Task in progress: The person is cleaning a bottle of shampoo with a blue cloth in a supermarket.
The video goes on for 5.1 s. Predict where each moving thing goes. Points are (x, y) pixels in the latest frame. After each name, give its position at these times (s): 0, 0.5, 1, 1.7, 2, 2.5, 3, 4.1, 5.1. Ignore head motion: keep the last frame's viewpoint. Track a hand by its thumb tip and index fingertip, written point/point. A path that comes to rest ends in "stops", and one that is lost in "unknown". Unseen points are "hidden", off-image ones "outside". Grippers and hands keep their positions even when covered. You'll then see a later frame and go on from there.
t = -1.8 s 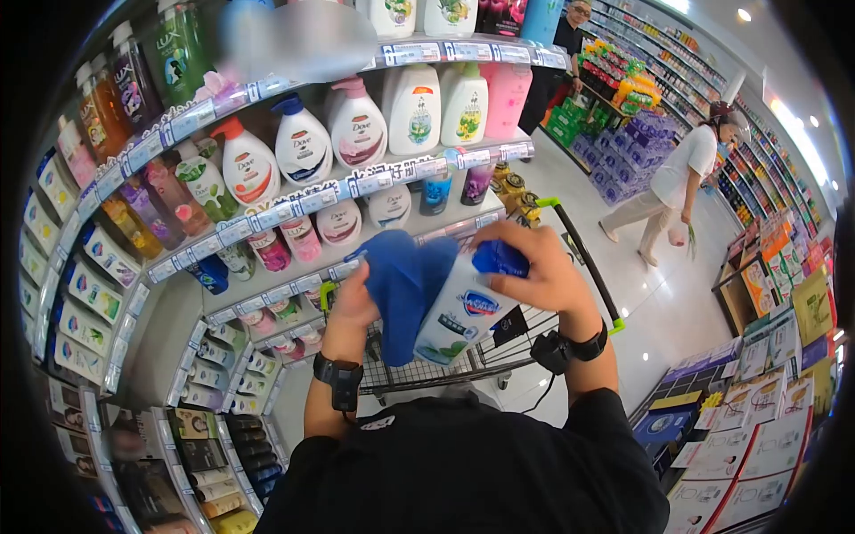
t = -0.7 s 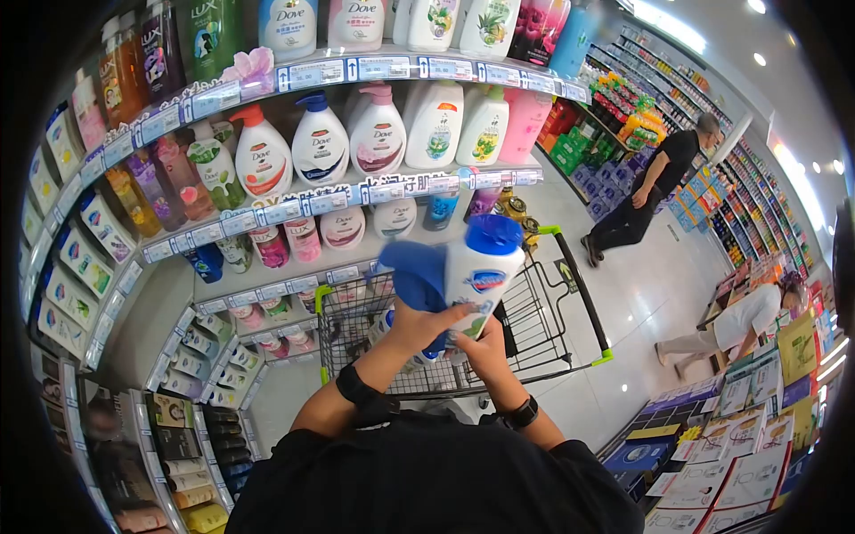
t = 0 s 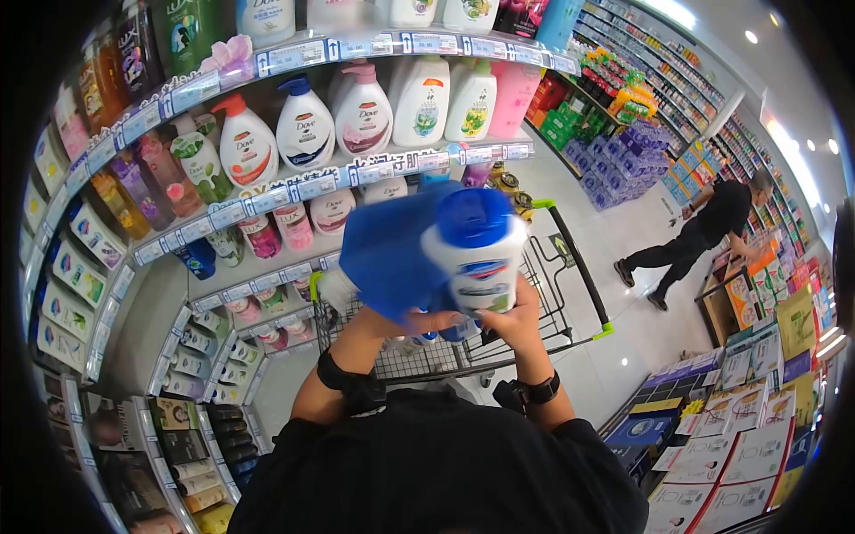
white shampoo bottle with blue cap and green leaf label: (480, 256) (489, 237) (439, 301) (469, 260) (449, 281) (434, 280) (443, 247) (498, 317) (480, 337)
blue cloth: (390, 256) (424, 269) (468, 282) (427, 290) (395, 281) (414, 269) (406, 295) (466, 284) (449, 270)
left hand: (458, 316)/(459, 263) (441, 341)/(452, 263) (408, 270)/(439, 260) (476, 286)/(478, 268) (446, 259)/(444, 247) (423, 274)/(439, 247) (464, 307)/(454, 259) (469, 289)/(488, 291) (468, 286)/(480, 276)
right hand: (476, 309)/(484, 275) (487, 296)/(500, 276) (471, 320)/(450, 297) (474, 318)/(502, 297) (477, 323)/(501, 296) (476, 336)/(460, 310) (457, 310)/(486, 283) (482, 322)/(517, 287) (474, 323)/(498, 299)

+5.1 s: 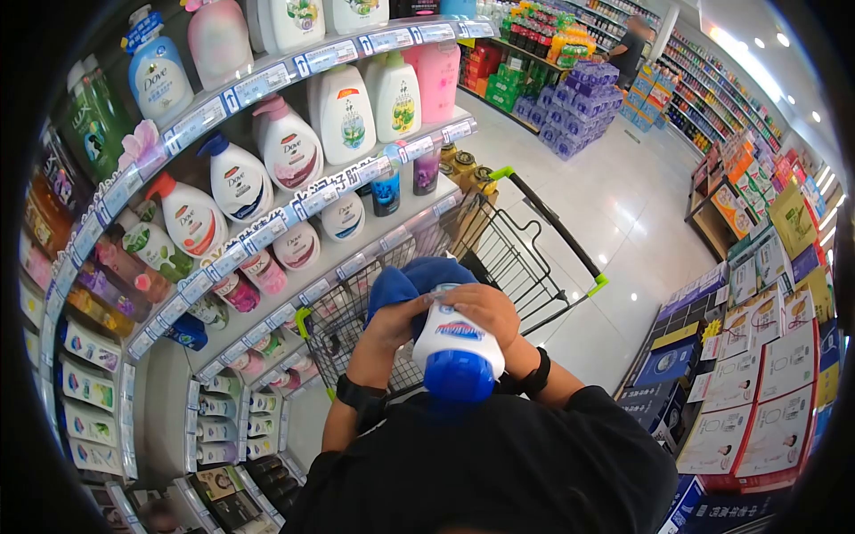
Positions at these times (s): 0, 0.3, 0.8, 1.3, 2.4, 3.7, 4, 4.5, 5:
white shampoo bottle with blue cap and green leaf label: (457, 344) (442, 332) (465, 333) (475, 317) (485, 285) (465, 310) (474, 325) (473, 312) (466, 312)
blue cloth: (409, 283) (410, 276) (417, 292) (446, 356) (409, 312) (421, 339) (438, 338) (446, 326) (451, 328)
left hand: (432, 295)/(444, 279) (435, 280)/(450, 264) (427, 294)/(447, 290) (430, 301)/(455, 302) (438, 293)/(439, 301) (436, 322)/(445, 321) (452, 324)/(464, 326) (457, 309)/(471, 312) (459, 317)/(467, 319)
right hand: (444, 334)/(459, 306) (439, 329)/(458, 292) (448, 323)/(467, 294) (448, 333)/(465, 295) (476, 294)/(474, 257) (451, 334)/(450, 307) (464, 342)/(461, 307) (473, 324)/(462, 310) (466, 299)/(458, 306)

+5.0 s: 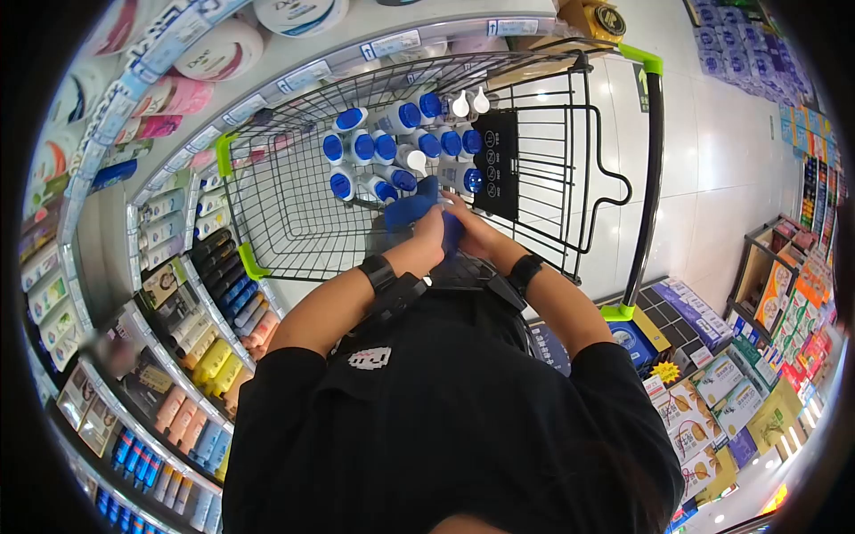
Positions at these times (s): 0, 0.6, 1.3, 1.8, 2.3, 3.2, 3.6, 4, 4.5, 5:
white shampoo bottle with blue cap and green leaf label: (449, 206) (451, 183) (450, 180) stops
blue cloth: (419, 211) (423, 186) (420, 182) (385, 294) (306, 346) (316, 296) (321, 304) (341, 294) (331, 294) (335, 299)
left hand: (438, 204)/(448, 207) (441, 177)/(447, 186) (443, 180)/(440, 190) (367, 299)/(387, 284) (292, 341)/(305, 315) (291, 285)/(294, 265) (290, 287)/(281, 269) (323, 287)/(322, 274) (297, 281)/(295, 269) (311, 284)/(308, 274)
right hand: (449, 207)/(441, 195) (449, 172)/(448, 164) (445, 175)/(461, 168) (430, 258)/(432, 244) (346, 316)/(344, 304) (375, 293)/(385, 278) (379, 292)/(384, 280) (386, 290)/(389, 279) (396, 287)/(394, 274) (389, 290)/(387, 280)

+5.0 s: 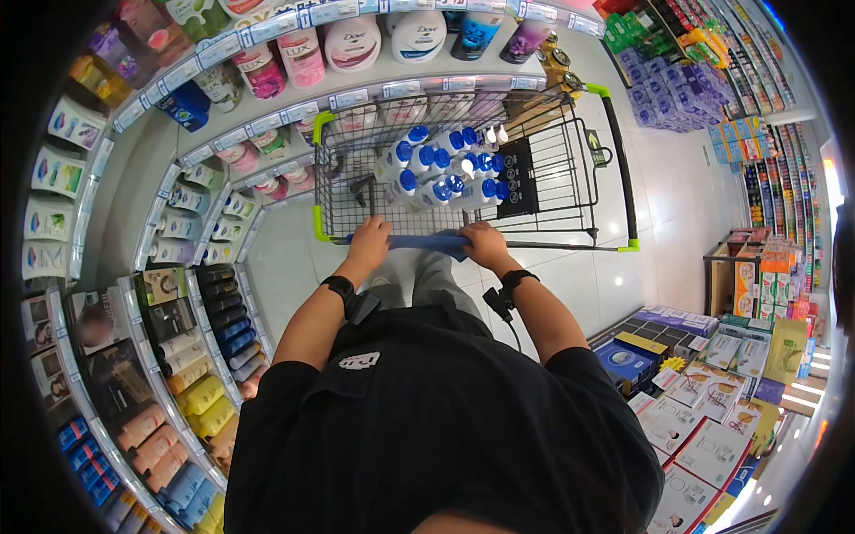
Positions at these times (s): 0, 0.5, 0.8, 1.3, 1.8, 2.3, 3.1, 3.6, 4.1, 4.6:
white shampoo bottle with blue cap and yellow flower label: (433, 194) (433, 194) (433, 194) (433, 194) (433, 194) (433, 194) (437, 201) (445, 198) (526, 182) (538, 355)
left hand: (387, 244)/(389, 231) (393, 244)/(389, 226) (395, 245)/(388, 223) (393, 245)/(391, 227) (397, 251)/(390, 231) (443, 198)/(445, 180) (443, 198)/(441, 184) (449, 207)/(439, 185) (514, 211)/(501, 174) (528, 413)/(543, 370)
right hand: (464, 245)/(462, 235) (464, 247)/(466, 235) (462, 247)/(466, 235) (462, 246)/(465, 236) (461, 246)/(464, 231) (456, 213)/(462, 203) (438, 204)/(443, 199) (453, 201)/(459, 193) (559, 186)/(562, 172) (571, 384)/(535, 338)

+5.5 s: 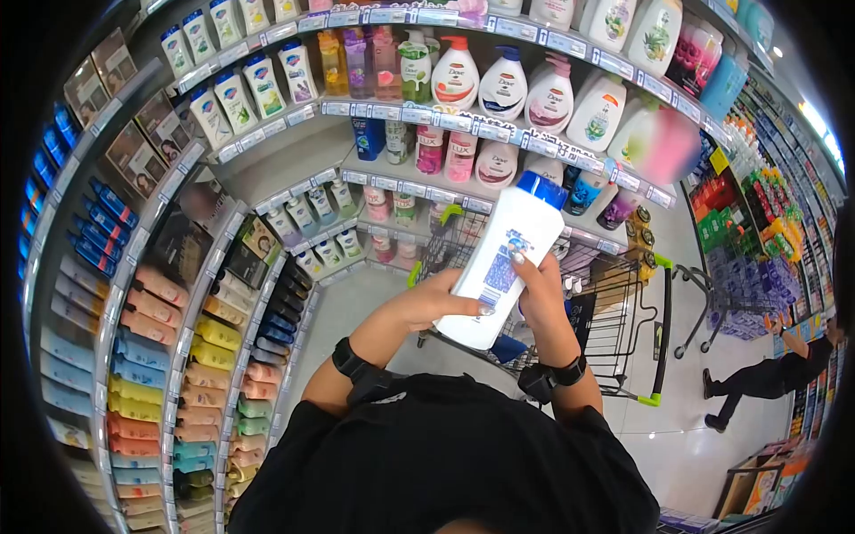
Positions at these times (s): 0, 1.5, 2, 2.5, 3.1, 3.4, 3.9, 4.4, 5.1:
white shampoo bottle with blue cap and yellow flower label: (504, 263) (546, 258) (544, 260) (543, 244) (550, 246) (546, 242) (544, 241) (547, 252) (545, 267)
left hand: (483, 312)/(498, 287) (524, 305)/(531, 298) (523, 301)/(532, 292) (521, 298)/(536, 278) (527, 295)/(540, 279) (528, 295)/(542, 279) (528, 294)/(541, 276) (523, 292)/(534, 281) (509, 301)/(523, 292)
right hand: (510, 261)/(502, 244) (587, 248)/(526, 223) (580, 244)/(531, 223) (535, 299)/(554, 239) (538, 302)/(559, 239) (549, 292)/(555, 238) (561, 287)/(545, 237) (547, 296)/(547, 244) (539, 301)/(548, 250)

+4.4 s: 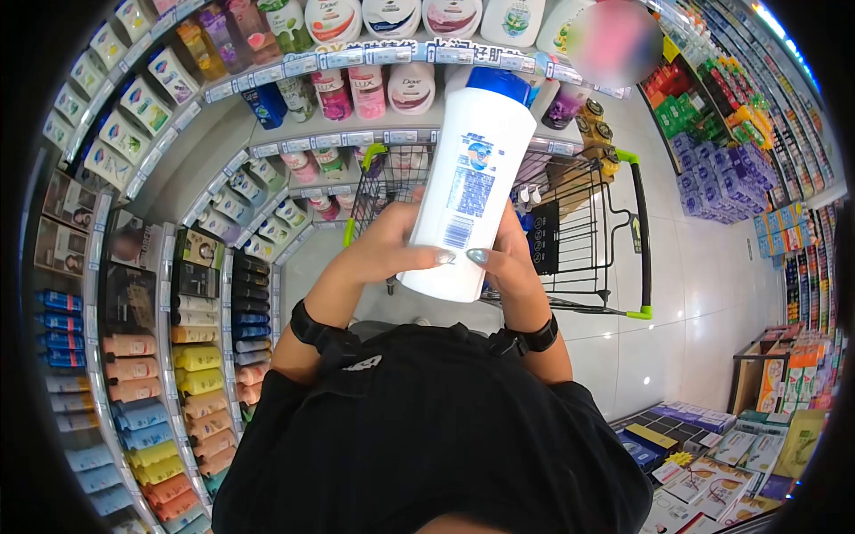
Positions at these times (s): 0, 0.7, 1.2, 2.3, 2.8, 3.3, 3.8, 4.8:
white shampoo bottle with blue cap and yellow flower label: (470, 187) (472, 206) (473, 217) (455, 227) (354, 194) (281, 171) (268, 180) (299, 188)
left hand: (439, 257)/(457, 232) (425, 271)/(447, 249) (428, 275)/(447, 255) (421, 285)/(443, 263) (348, 251)/(383, 234) (251, 179)/(309, 177) (230, 159)/(271, 158) (253, 167)/(288, 159)
right hand: (474, 254)/(465, 178) (466, 260)/(468, 185) (473, 257)/(469, 191) (480, 248)/(430, 184) (341, 196)/(348, 173) (282, 143)/(276, 153) (284, 141)/(264, 151) (334, 170)/(310, 146)

